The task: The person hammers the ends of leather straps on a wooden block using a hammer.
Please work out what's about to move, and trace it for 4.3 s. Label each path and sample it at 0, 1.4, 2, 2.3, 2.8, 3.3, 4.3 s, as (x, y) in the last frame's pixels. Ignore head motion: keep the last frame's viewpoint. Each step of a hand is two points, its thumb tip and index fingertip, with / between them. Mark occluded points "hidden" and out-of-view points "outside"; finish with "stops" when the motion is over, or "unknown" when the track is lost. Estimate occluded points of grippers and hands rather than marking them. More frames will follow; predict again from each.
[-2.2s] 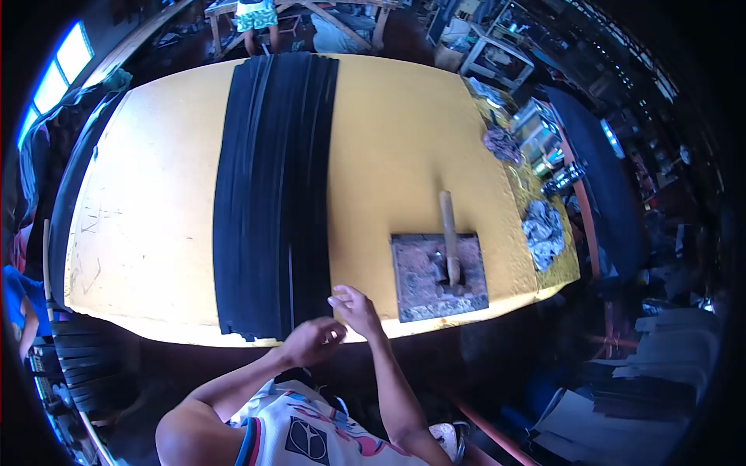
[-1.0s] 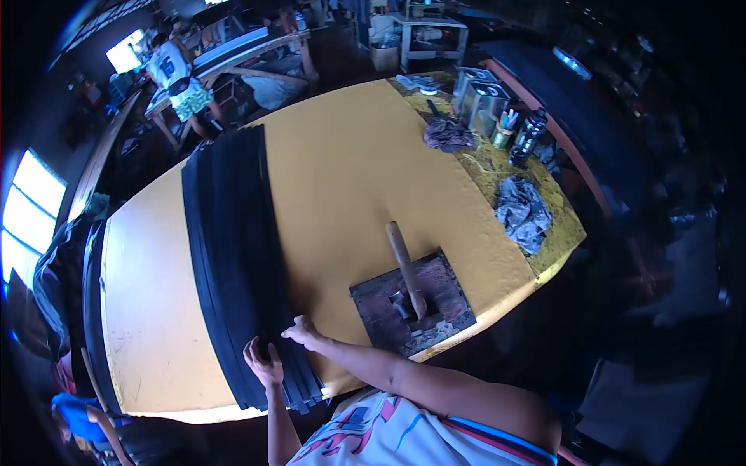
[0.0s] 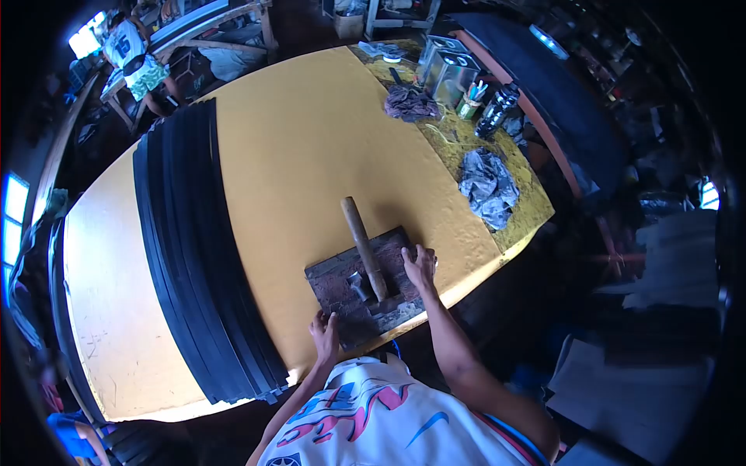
dark wooden block: (367, 287) (379, 284) (375, 286) (375, 288) (370, 287) (373, 287) (343, 319)
left hand: (333, 314)/(323, 309) (344, 268)/(339, 254) (340, 260)/(333, 255) (340, 262)/(333, 257) (347, 340)/(361, 353) (338, 343)/(351, 339) (310, 374)/(318, 373)
right hand: (403, 250)/(419, 245) (429, 294)/(440, 285) (422, 283)/(438, 282) (421, 286)/(435, 286) (434, 287)/(443, 289) (436, 288)/(439, 294) (409, 320)/(413, 325)

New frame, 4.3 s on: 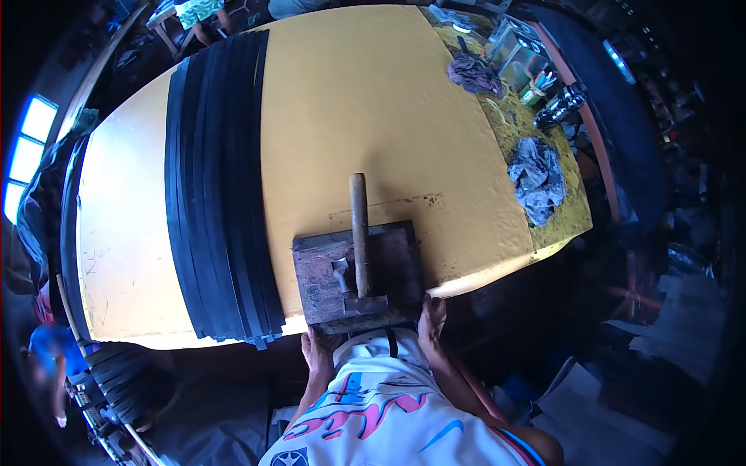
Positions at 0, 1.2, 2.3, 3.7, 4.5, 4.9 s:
dark wooden block: (358, 276) (336, 268) (335, 262) stops
hammer with wooden handle: (361, 242) (361, 242) (361, 242) (361, 242) (350, 213) (378, 210)
small metal punch: (343, 274) (343, 274) (343, 274) (343, 274) (343, 274) (311, 253)
left hand: (308, 328)/(317, 329) (290, 319)/(306, 321) (305, 311)/(325, 319) (243, 324)/(229, 321) (308, 252)/(294, 247) (329, 254)/(307, 245)
right hand: (426, 295)/(428, 301) (406, 283)/(417, 294) (383, 292)/(379, 307) (281, 302)/(281, 291) (326, 222)/(353, 190) (379, 230)/(385, 200)

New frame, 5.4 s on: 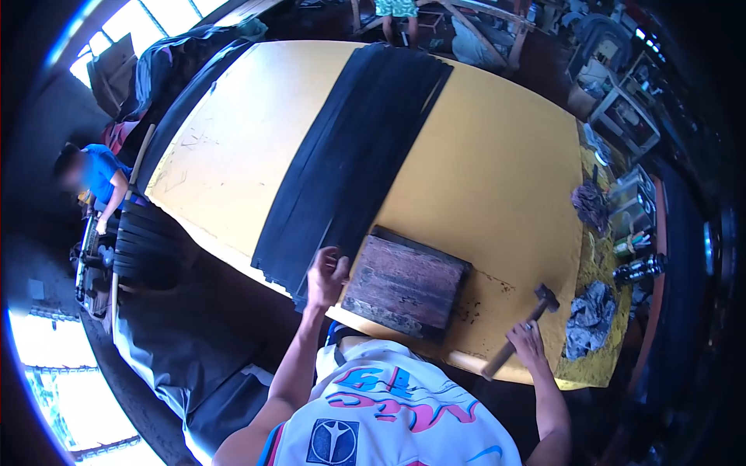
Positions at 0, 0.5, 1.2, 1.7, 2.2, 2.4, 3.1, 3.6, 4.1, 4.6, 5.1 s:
small metal punch: (331, 261) (236, 224) (242, 228) stops
small bunch of black leather straps: hidden hidden hidden hidden (317, 162) (317, 162) (309, 168) (300, 167) (312, 150) (339, 176) (409, 167)
left hand: (343, 259)/(336, 251) (242, 228)/(235, 221) (271, 231)/(260, 222) (299, 224)/(289, 210) (306, 218)/(300, 211) (306, 214)/(299, 212) (299, 210)/(295, 202) (299, 209)/(297, 206) (297, 174)/(315, 185) (341, 121)/(359, 118) (414, 72)/(439, 81)
right hand: (516, 343)/(511, 338) (431, 290)/(426, 277) (328, 250)/(342, 240) (316, 228)/(341, 220) (316, 224)/(343, 217) (317, 226)/(343, 216) (286, 220)/(286, 224) (290, 223)/(289, 225) (282, 214)/(300, 206) (337, 439)/(370, 425) (352, 420)/(368, 419)

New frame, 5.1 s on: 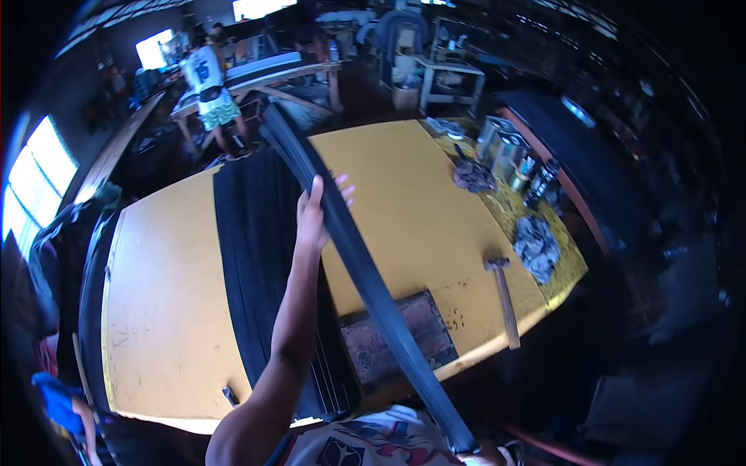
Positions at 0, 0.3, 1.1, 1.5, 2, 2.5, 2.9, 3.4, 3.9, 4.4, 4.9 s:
hammer with wooden handle: (506, 302) (506, 302) (506, 302) (506, 302) (506, 302) (506, 302) (506, 302) (506, 302) (507, 299) (443, 401) (420, 405)
small metal punch: (231, 396) (231, 396) (231, 396) (231, 396) (231, 396) (231, 396) (231, 396) (231, 396) (231, 396) (222, 398) (282, 390)
small bunch of black leather straps: (356, 256) (394, 253) (374, 250) (368, 247) stops
left hand: (315, 178)/(332, 174) (335, 170)/(320, 180) (391, 310)/(398, 318) (374, 284)/(377, 292) (366, 291)/(363, 296) (360, 289)/(355, 297) (359, 286)/(354, 296) (332, 328)/(329, 328) (245, 404)/(239, 405) (225, 398)/(220, 399) (270, 384)/(279, 378)
right hand: (458, 452)/(464, 443) (453, 408)/(452, 405) (395, 334)/(391, 330) (387, 302)/(389, 288) (393, 295)/(395, 288) (398, 296)/(402, 288) (403, 290)/(406, 283) (483, 281)/(495, 273) (500, 285)/(503, 283) (431, 390)/(440, 400) (399, 389)/(408, 395)

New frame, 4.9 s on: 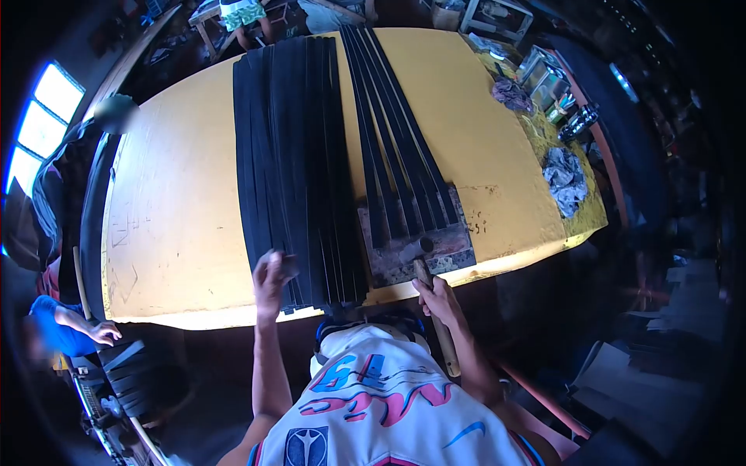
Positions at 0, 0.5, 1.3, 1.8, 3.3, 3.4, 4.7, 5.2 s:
hammer with wooden handle: (435, 304) (435, 308) (429, 306) (430, 307) (408, 292) (420, 292) (444, 292) (443, 293)
small metal punch: (287, 266) (374, 229) (376, 228) (377, 230) (370, 247) (376, 246) (378, 235) (377, 239)
left hand: (275, 256)/(284, 253) (375, 220)/(376, 220) (386, 237)/(381, 232) (385, 239)/(382, 232) (376, 254)/(377, 241) (383, 256)/(379, 241) (385, 246)/(383, 238) (385, 249)/(384, 241)
right hand: (415, 282)/(423, 291) (422, 290)/(428, 292) (416, 303)/(433, 286) (417, 304)/(433, 286) (396, 291)/(412, 278) (407, 289)/(421, 282) (433, 288)/(445, 279) (431, 289)/(443, 280)

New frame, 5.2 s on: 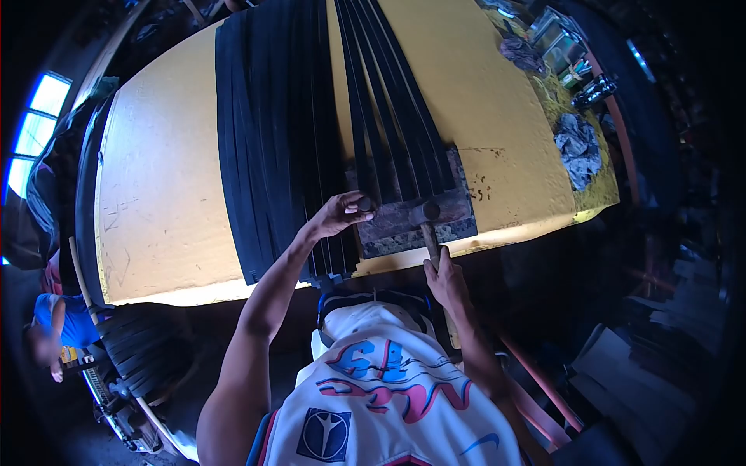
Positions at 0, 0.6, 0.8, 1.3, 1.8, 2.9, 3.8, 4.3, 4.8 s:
hammer with wooden handle: (438, 268) (427, 272) (417, 267) (392, 271) (445, 261) (446, 266) (526, 246) (457, 251) (458, 258)
small metal punch: (365, 206) (361, 204) (362, 210) (355, 214) (381, 213) (386, 185) (388, 197) (397, 199) (425, 219)
left hand: (373, 218)/(373, 208) (370, 218)/(372, 208) (370, 223)/(371, 212) (361, 224)/(368, 208) (391, 223)/(390, 219) (395, 198)/(392, 187) (393, 209)/(388, 195) (406, 209)/(401, 207) (434, 232)/(430, 218)
right hand: (426, 262)/(440, 252) (413, 270)/(431, 254) (402, 268)/(422, 247) (382, 271)/(394, 258) (432, 256)/(445, 243) (435, 264)/(449, 248) (469, 238)/(492, 199) (445, 249)/(458, 233) (440, 258)/(455, 244)

